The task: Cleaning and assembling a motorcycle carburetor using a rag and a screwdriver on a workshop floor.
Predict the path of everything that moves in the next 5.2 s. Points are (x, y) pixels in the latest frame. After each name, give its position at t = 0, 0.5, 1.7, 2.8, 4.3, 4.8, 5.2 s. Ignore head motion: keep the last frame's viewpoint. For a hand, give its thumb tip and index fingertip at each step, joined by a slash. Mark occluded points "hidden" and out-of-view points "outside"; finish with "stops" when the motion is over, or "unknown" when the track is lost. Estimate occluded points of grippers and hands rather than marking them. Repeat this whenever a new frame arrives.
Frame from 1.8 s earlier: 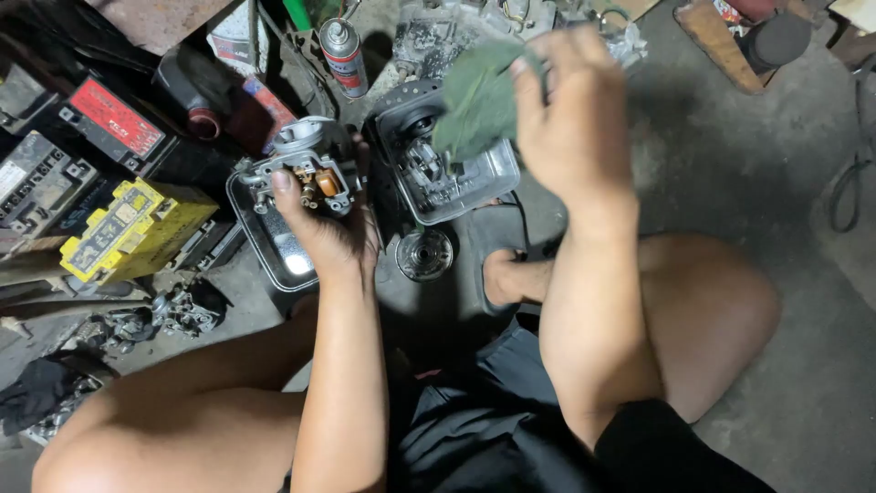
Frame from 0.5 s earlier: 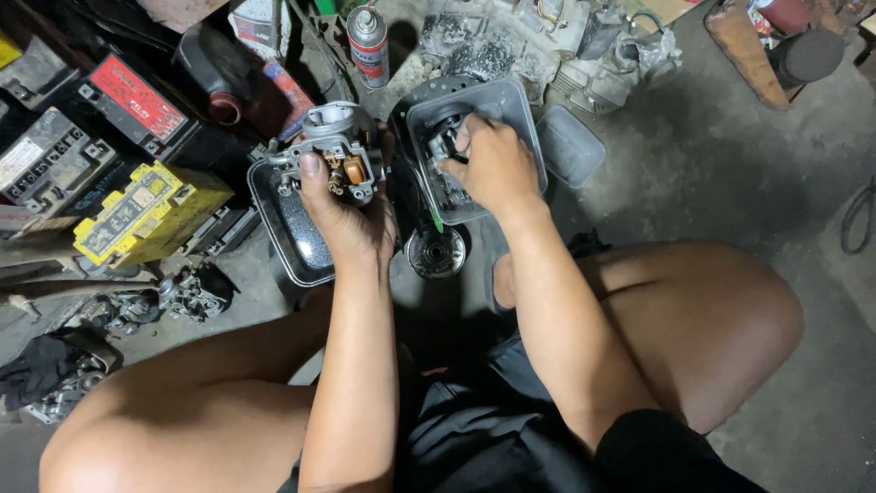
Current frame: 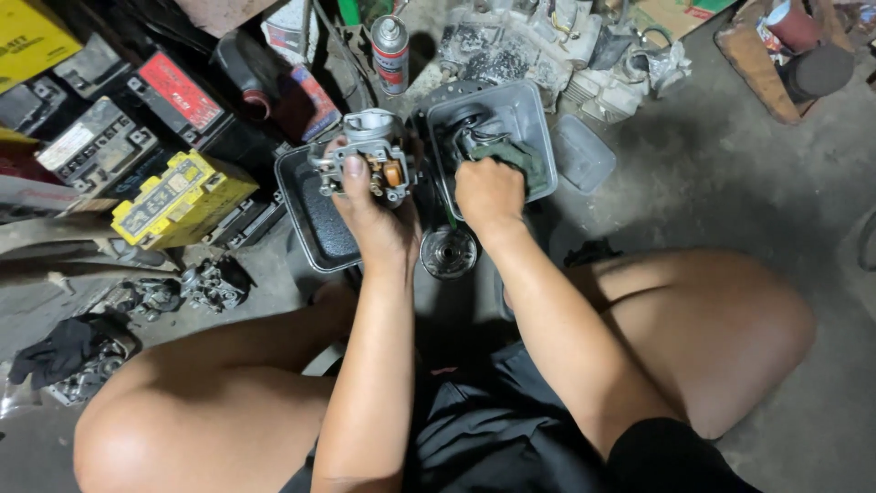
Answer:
silver metal carburetor: (370, 162) (371, 162) (371, 156) (369, 159) (329, 168) stops
left hand: (348, 154)/(339, 136) (362, 147)/(339, 151) (382, 144)/(339, 143) (392, 160)/(328, 145) (334, 151)/(306, 155) (327, 153)/(301, 157) (332, 153)/(309, 158)
right hand: (475, 177)/(472, 186) (470, 165)/(466, 175) (416, 160)/(406, 157) (420, 173)/(419, 154) (337, 148)/(336, 147) stops

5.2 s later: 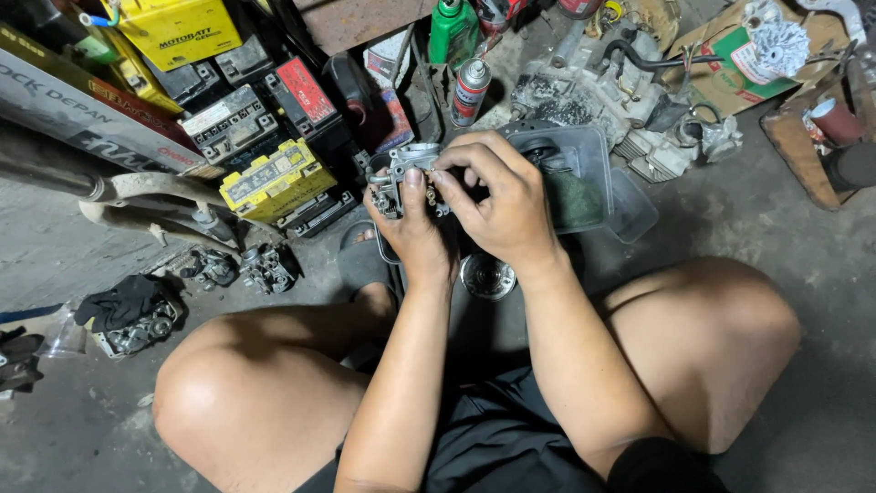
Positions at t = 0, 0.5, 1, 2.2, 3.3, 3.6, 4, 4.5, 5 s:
silver metal carburetor: (408, 181) (413, 180) (411, 181) (405, 184) (424, 183) (427, 182) (477, 195) (480, 198) (473, 194)
red and black screwdriver: hidden hidden hidden (507, 122) (539, 132) (537, 106) (502, 150) (481, 163) (516, 138)
left hand: (418, 167)/(391, 169) (422, 164)/(395, 166) (407, 163)/(382, 167) (401, 172)/(379, 180) (425, 177)/(401, 173) (423, 178)/(406, 159) (488, 197)/(453, 138) (491, 212)/(448, 135) (482, 204)/(437, 130)
right hand: (436, 166)/(434, 164) (445, 169)/(436, 161) (495, 138)/(484, 126) (500, 147)/(513, 130) (509, 155)/(538, 108) (538, 135)/(545, 98) (528, 161)/(506, 140) (528, 174)/(512, 168) (582, 118)/(585, 107)

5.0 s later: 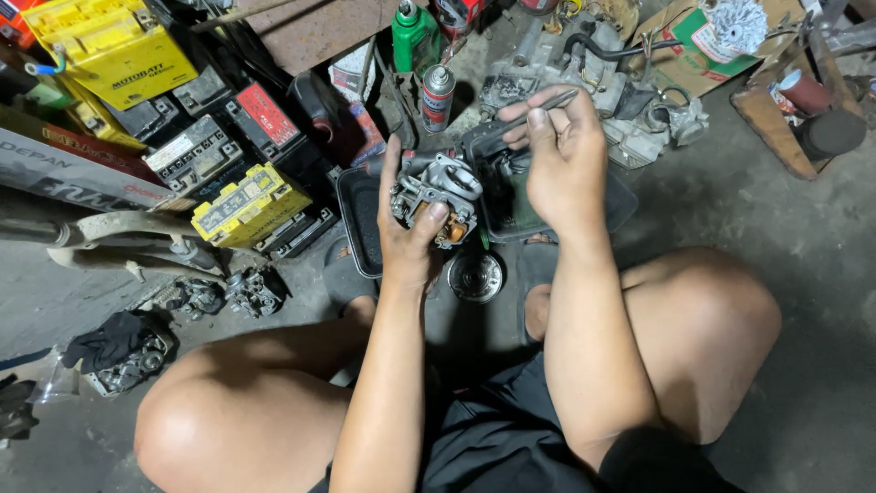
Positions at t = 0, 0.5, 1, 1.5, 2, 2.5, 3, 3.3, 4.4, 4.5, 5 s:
silver metal carburetor: (437, 200) (432, 199) (425, 200) (433, 204) (463, 212) (467, 214) (431, 198) (430, 199) (420, 197) stops
red and black screwdriver: (472, 141) (458, 147) (437, 149) (433, 164) (454, 171) (468, 157) (590, 123) (549, 147) (504, 149) (504, 147) (479, 153)
left hand: (445, 210)/(396, 140) (433, 207)/(392, 145) (428, 205)/(374, 143) (449, 216)/(387, 141) (486, 229)/(424, 145) (495, 236)/(438, 145) (447, 188)/(402, 165) (449, 180)/(402, 170) (428, 177)/(387, 179) (431, 174)/(392, 178) (426, 168)/(402, 178)
right hand: (535, 115)/(535, 104) (522, 116)/(524, 107) (499, 136)/(499, 126) (504, 163)/(486, 156) (489, 173)/(469, 178) (484, 157)/(466, 151) (581, 129)/(559, 121) (533, 161)/(514, 148) (479, 166)/(472, 128) (483, 159)/(469, 143) (432, 178)/(441, 144)

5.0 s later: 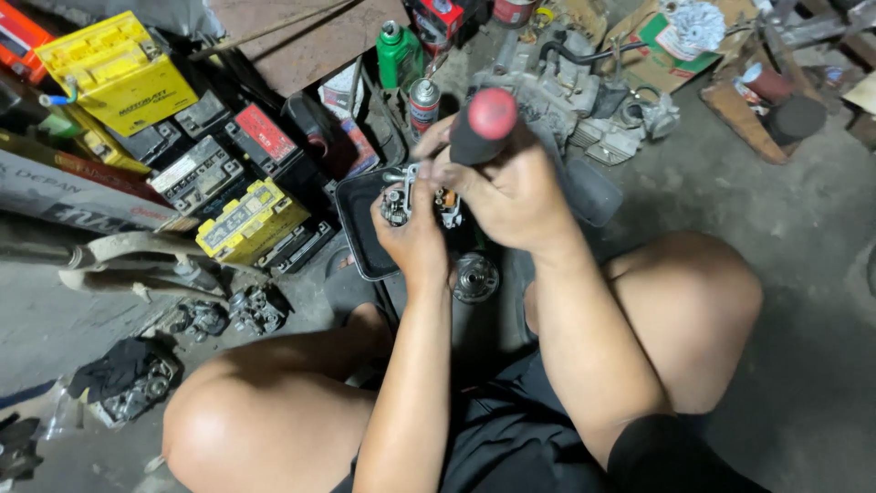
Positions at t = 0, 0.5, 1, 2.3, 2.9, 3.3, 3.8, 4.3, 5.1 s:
red and black screwdriver: (468, 145) (453, 104) (450, 127) (456, 114) (472, 101) (464, 117) (452, 115) (456, 111) (465, 127)
left hand: (420, 172)/(398, 183) (409, 160)/(401, 172) (428, 172)/(407, 180) (407, 175)/(399, 187) (404, 177)/(399, 182) (402, 176)/(395, 188) (411, 177)/(402, 190) (414, 181)/(403, 192) (407, 183)/(399, 194)
right hand: (428, 171)/(434, 141) (433, 132)/(424, 111) (429, 155)/(434, 115) (461, 137)/(420, 73) (464, 127)/(436, 61) (436, 143)/(440, 117) (459, 132)/(430, 87) (444, 147)/(491, 26) (513, 115)/(483, 86)

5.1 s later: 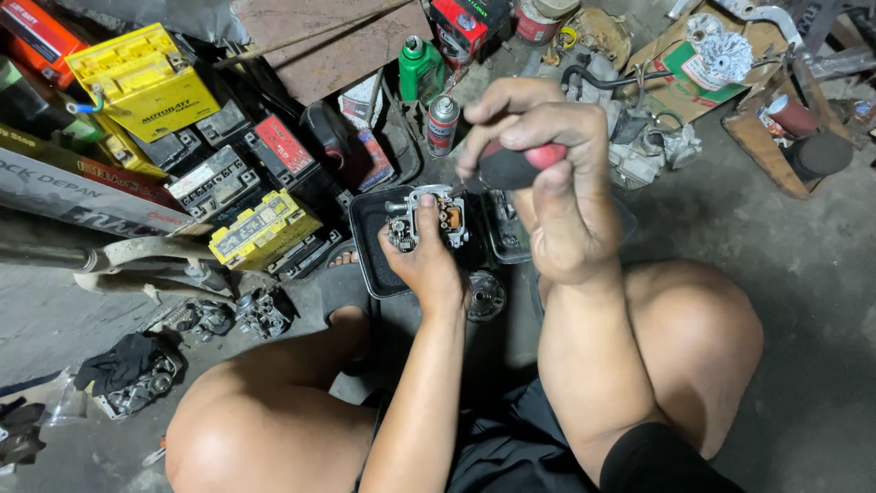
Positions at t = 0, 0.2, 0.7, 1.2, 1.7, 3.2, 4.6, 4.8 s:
silver metal carburetor: (426, 219) (420, 219) (419, 218) (420, 218) (420, 219) (419, 220) (399, 184) (410, 189)
red and black screwdriver: (495, 171) (501, 179) (501, 191) (506, 190) (507, 195) (499, 197) (483, 163) (487, 159)
left hand: (423, 202)/(414, 211) (417, 203)/(410, 211) (416, 205)/(409, 210) (417, 205)/(409, 212) (418, 207)/(410, 213) (417, 208)/(404, 207) (399, 169)/(374, 172) (411, 173)/(393, 177)
right hand: (547, 166)/(516, 130) (502, 212)/(532, 148) (488, 219)/(518, 160) (503, 213)/(524, 158) (502, 218)/(532, 161) (520, 233)/(515, 153) (528, 148)/(496, 111) (500, 165)/(489, 94)

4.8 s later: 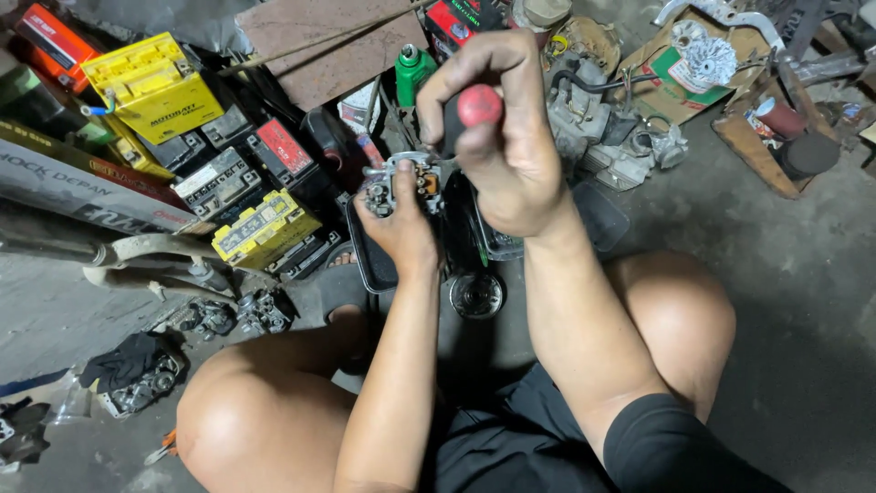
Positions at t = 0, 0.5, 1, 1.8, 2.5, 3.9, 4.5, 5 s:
silver metal carburetor: (402, 186) (414, 189) (411, 190) (411, 191) (412, 193) (444, 188) (473, 200) (473, 201)
red and black screwdriver: (454, 129) (445, 132) (457, 134) (446, 139) (461, 130) (464, 105) (469, 159) (473, 161)
left hand: (402, 169)/(387, 176) (410, 172)/(401, 184) (406, 172)/(399, 182) (408, 174)/(399, 185) (409, 176)/(400, 186) (461, 179)/(399, 152) (499, 191)/(434, 130) (500, 189)/(439, 136)
right hand: (462, 128)/(456, 73) (492, 118)/(419, 77) (502, 113)/(443, 88) (460, 143)/(448, 107) (488, 132)/(461, 96) (478, 125)/(468, 90) (487, 154)/(464, 148) (507, 161)/(488, 153)

